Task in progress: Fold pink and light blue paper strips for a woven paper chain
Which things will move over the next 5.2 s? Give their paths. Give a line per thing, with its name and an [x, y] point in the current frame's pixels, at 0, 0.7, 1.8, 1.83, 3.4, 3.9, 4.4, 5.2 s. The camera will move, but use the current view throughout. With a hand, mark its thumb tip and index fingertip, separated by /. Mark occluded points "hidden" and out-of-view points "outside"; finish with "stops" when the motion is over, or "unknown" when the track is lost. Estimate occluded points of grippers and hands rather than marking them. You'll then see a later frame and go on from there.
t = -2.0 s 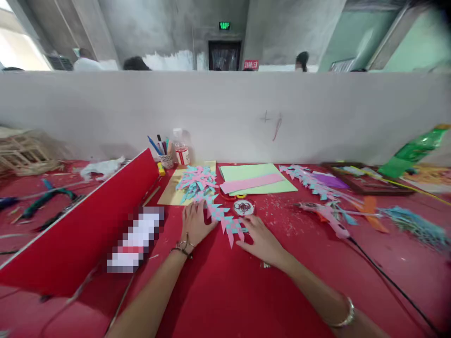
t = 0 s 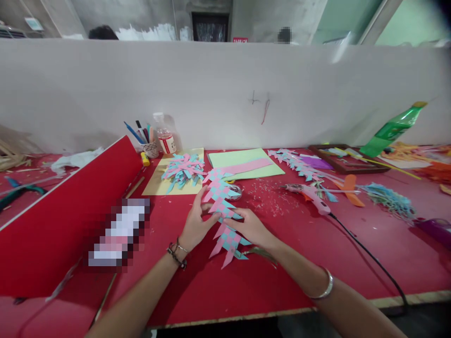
pink and blue woven paper chain with tassel: [223, 210] [220, 207] [219, 210] [219, 210] [213, 217] [214, 209] [213, 213] [213, 209]
right hand: [225, 220]/[222, 220] [227, 220]/[223, 219] [230, 218]/[231, 222] [231, 217]/[231, 221] [227, 231]/[225, 236] [231, 223]/[228, 226] stops

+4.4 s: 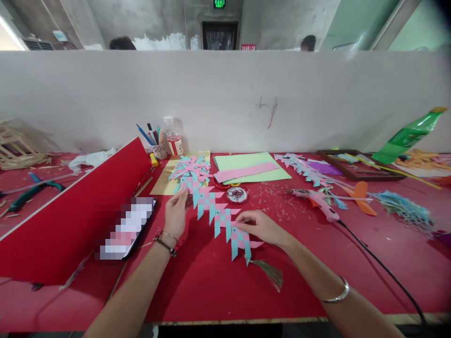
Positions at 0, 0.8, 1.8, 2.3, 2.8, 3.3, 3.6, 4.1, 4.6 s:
pink and blue woven paper chain with tassel: [218, 214] [218, 210] [232, 206] [232, 209] [231, 212] [224, 212] stops
left hand: [188, 190]/[191, 192] [197, 195]/[200, 198] [186, 205]/[191, 188] unknown
right hand: [236, 226]/[235, 229] [237, 225]/[233, 228] [239, 215]/[238, 218] [238, 217]/[234, 211] [237, 220]/[232, 218] [236, 224]/[234, 227] stops

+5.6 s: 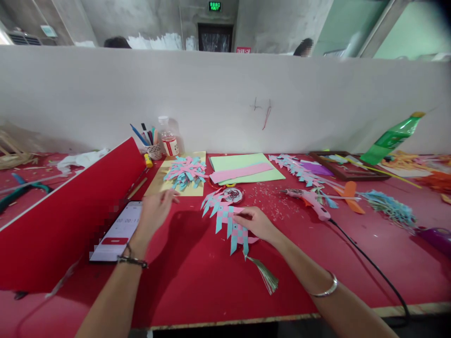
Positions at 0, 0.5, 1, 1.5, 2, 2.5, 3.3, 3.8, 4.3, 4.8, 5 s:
pink and blue woven paper chain with tassel: [225, 214] [219, 216] [221, 217] [217, 217] [268, 182] [282, 176] [298, 170] [302, 168] stops
pink paper strip: [241, 172] [241, 172] [241, 172] [241, 172] [241, 172] [241, 172] [241, 172] [240, 171] [244, 170] [246, 168] [250, 187]
left hand: [173, 191]/[179, 197] [205, 203]/[204, 205] [206, 205]/[207, 204] [205, 205]/[204, 208] [207, 208]/[211, 206] [212, 211]/[215, 217] [211, 213]/[214, 222] [214, 216]/[219, 223] [214, 220]/[219, 224] [209, 217]/[215, 219] [205, 223]/[209, 207]
right hand: [233, 218]/[234, 223] [229, 224]/[228, 229] [230, 220]/[238, 227] [229, 216]/[232, 226] [286, 180]/[276, 179] unknown

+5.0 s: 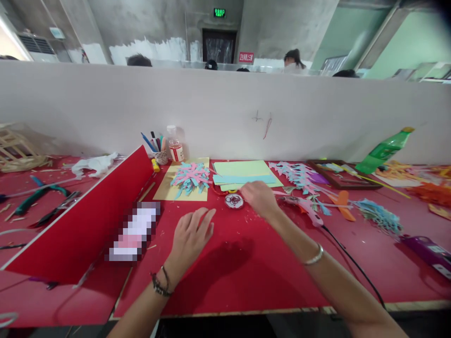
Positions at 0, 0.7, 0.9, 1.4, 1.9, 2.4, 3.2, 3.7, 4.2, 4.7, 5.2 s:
pink paper strip: [251, 194] [242, 243] [241, 247] [239, 282] [231, 251] [223, 251] [227, 254] [228, 252] [231, 251] [226, 252] [230, 250]
left hand: [211, 226]/[215, 212] [223, 252]/[224, 251] [222, 258]/[225, 256] [214, 233]/[220, 237] [224, 255]/[226, 232] [218, 251]/[224, 236] [225, 266]/[232, 259] [205, 265]/[211, 261] [210, 265]/[213, 261] [202, 259]/[198, 260] [200, 255]/[196, 258]
right hand: [244, 194]/[243, 195] [246, 248]/[243, 251] [246, 255]/[243, 255] [238, 257]/[231, 235] [250, 248]/[248, 231] [245, 256]/[237, 247] [243, 262]/[235, 255] [248, 257]/[243, 260] [232, 258]/[232, 261] [230, 253]/[236, 255] [230, 253]/[236, 254]

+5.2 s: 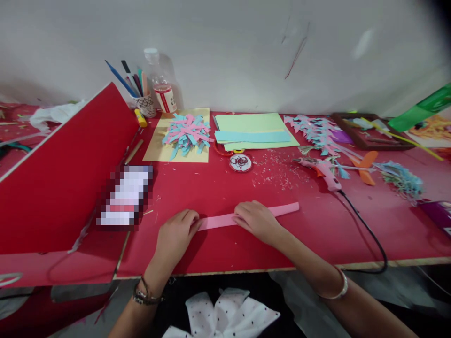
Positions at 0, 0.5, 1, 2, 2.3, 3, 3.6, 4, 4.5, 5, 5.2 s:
pink paper strip: [235, 218] [240, 215] [239, 217] [239, 217] [239, 216] [239, 217] [239, 217] [239, 217] [227, 221] stops
left hand: [200, 221]/[196, 222] [211, 232]/[219, 219] [234, 257]/[233, 222] [232, 253]/[231, 221] [231, 253]/[232, 222] [209, 260]/[209, 226] [200, 263]/[197, 229] [200, 259]/[197, 227] [241, 224]/[244, 216] [238, 220]/[240, 215] [238, 220]/[239, 215]
right hand: [233, 217]/[239, 218] [232, 217]/[235, 216] [232, 214]/[236, 215] [244, 213]/[250, 213] [244, 213]/[250, 213] [246, 211]/[252, 213] [266, 212]/[271, 213] [274, 207]/[278, 211] [267, 217]/[269, 218] [269, 212]/[273, 217] [268, 211]/[272, 216]

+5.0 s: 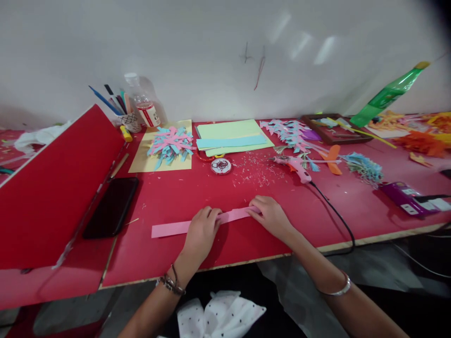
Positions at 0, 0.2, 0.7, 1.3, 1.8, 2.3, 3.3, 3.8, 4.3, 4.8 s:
pink paper strip: [211, 221] [211, 221] [211, 221] [211, 222] [210, 221] [210, 222] [196, 222] [199, 217] [208, 213] [229, 211]
left hand: [220, 219]/[222, 215] [221, 219]/[222, 215] [215, 223]/[230, 217] [220, 261]/[226, 223] unknown
right hand: [248, 209]/[253, 213] [248, 208]/[253, 213] [257, 204]/[260, 207] [255, 210]/[248, 205] [244, 229]/[235, 221] [273, 217]/[265, 208] [225, 207]/[229, 215] [240, 202]/[244, 209] [255, 206]/[257, 212] [227, 211]/[226, 214]

